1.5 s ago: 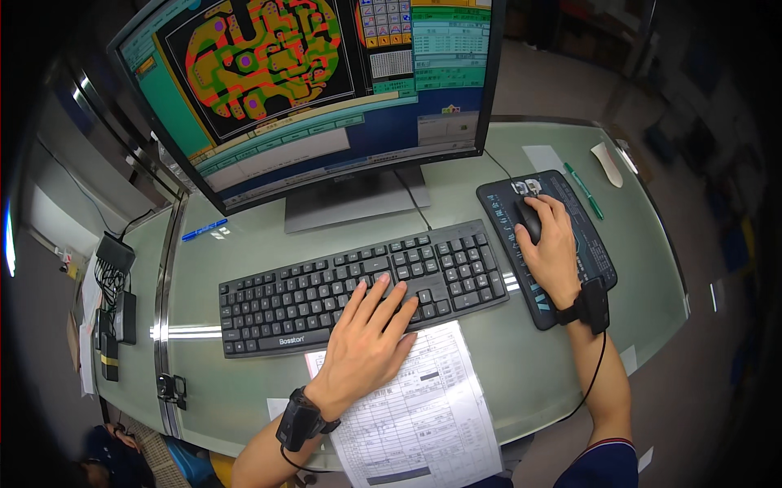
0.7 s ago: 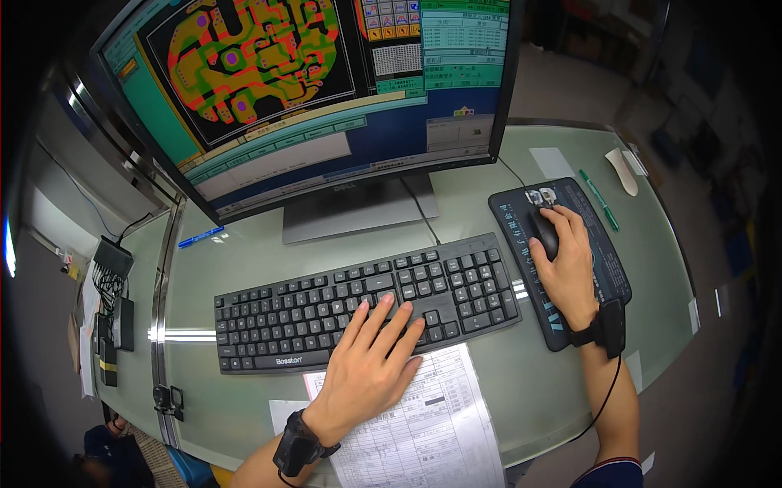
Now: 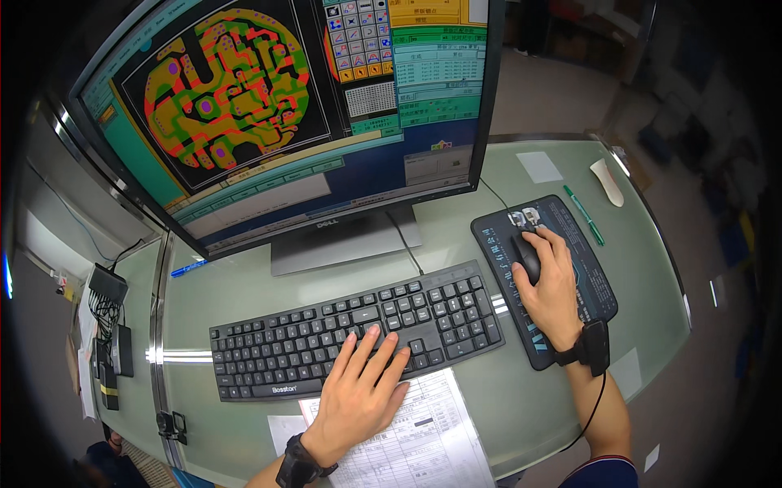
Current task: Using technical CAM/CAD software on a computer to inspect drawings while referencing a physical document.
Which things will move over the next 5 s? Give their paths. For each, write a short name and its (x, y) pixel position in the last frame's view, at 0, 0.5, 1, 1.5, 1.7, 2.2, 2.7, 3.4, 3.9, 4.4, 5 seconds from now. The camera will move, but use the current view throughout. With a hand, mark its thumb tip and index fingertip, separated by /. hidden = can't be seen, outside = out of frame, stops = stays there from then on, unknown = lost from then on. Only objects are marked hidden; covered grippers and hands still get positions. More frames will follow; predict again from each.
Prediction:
black computer mouse: (528, 256) (528, 248) (530, 242) (533, 237) (534, 236) (535, 237) (528, 242) (527, 243) (528, 243) (530, 243) (523, 243)
left hand: (404, 387)/(405, 354) (406, 371)/(407, 340) (411, 366)/(410, 335) (413, 362)/(410, 333) unknown
right hand: (521, 268)/(530, 235) (519, 258)/(528, 227) (520, 251)/(529, 223) (523, 245)/(530, 218) (524, 244)/(531, 217) (525, 244)/(532, 216) (519, 252)/(526, 222) (519, 253)/(527, 223) unknown

